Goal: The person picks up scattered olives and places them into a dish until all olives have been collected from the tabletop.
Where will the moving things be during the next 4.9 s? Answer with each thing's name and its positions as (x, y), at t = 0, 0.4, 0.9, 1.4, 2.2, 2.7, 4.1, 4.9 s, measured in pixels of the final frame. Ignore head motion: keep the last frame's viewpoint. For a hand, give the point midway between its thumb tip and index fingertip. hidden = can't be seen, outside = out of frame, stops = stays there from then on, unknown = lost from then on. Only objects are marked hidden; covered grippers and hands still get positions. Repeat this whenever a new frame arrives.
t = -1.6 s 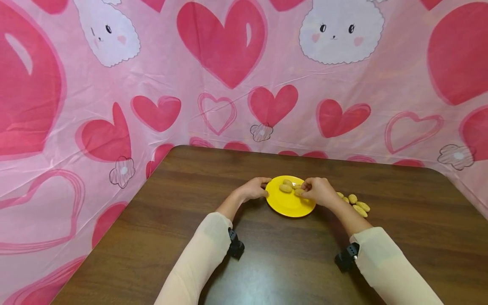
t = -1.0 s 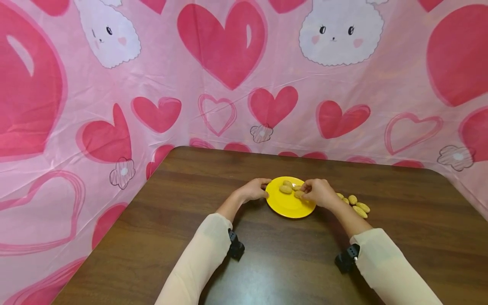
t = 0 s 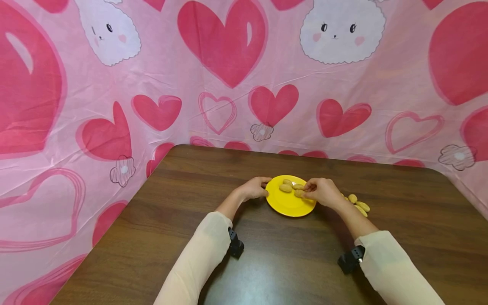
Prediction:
yellow-green olive: (339, 195) (339, 195) (339, 195) (337, 195) (337, 195) (336, 195) (321, 184) (304, 182)
right hand: (306, 195) (318, 191) (333, 184) (340, 191) (339, 196) (338, 196) (325, 186) (305, 185)

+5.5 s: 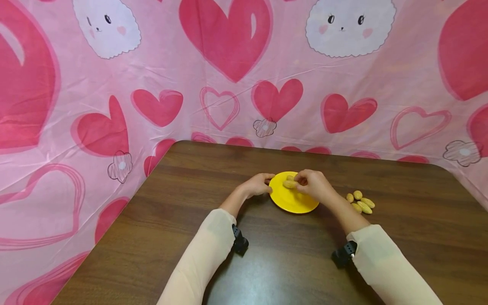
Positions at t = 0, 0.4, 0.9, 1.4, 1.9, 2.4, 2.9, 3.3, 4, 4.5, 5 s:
yellow-green olive: (294, 184) (285, 189) (282, 192) stops
right hand: (297, 186) (285, 190) (281, 193) (281, 192) (292, 190) (304, 187) (317, 184) (328, 183) (349, 186) (363, 191) (372, 200)

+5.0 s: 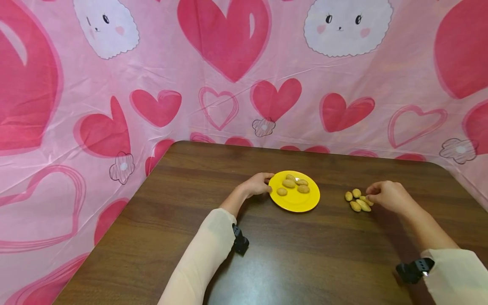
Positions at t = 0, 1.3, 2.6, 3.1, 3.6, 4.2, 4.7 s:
yellow-green olive: (367, 200) (366, 198) (365, 182) (355, 181) (342, 185) (329, 191) (316, 191)
right hand: (370, 198) (372, 201) (370, 186) (360, 184) (347, 188) (334, 193) (319, 193)

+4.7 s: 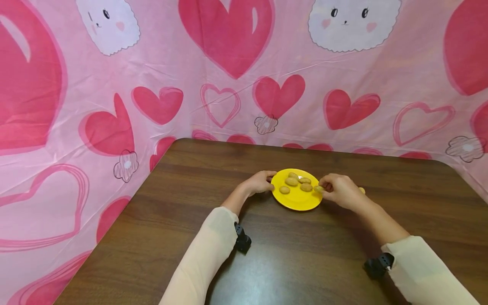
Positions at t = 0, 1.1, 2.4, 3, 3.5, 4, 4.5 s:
yellow-green olive: (319, 190) (308, 193) stops
right hand: (322, 192) (311, 195) (321, 191) (340, 185) (353, 188) (363, 194) (368, 204)

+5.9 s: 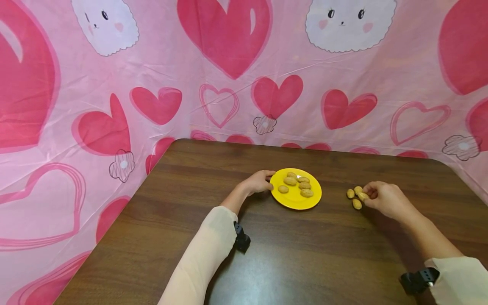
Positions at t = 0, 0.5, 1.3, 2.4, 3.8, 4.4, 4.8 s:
long yellow-green olive: (364, 197) (359, 192) (342, 188) (311, 185) (293, 189) stops
right hand: (367, 200) (362, 194) (345, 190) (313, 186) (294, 190) (292, 191) (297, 189)

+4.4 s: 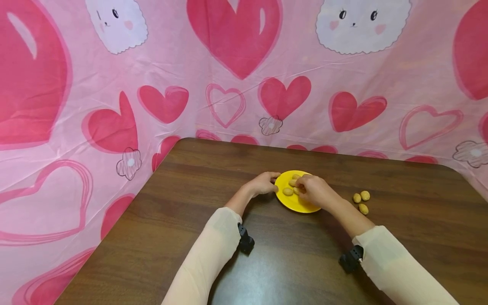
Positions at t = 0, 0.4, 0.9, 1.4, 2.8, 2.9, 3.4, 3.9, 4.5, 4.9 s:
round yellow-green olive: (365, 195) (365, 195) (365, 195) (365, 195) (365, 195) (365, 195) (365, 194) (365, 194) (364, 190) (361, 185)
right hand: (298, 193) (303, 191) (318, 186) (335, 186) (370, 191) (371, 191) (368, 195) (368, 195) (367, 193) (364, 188)

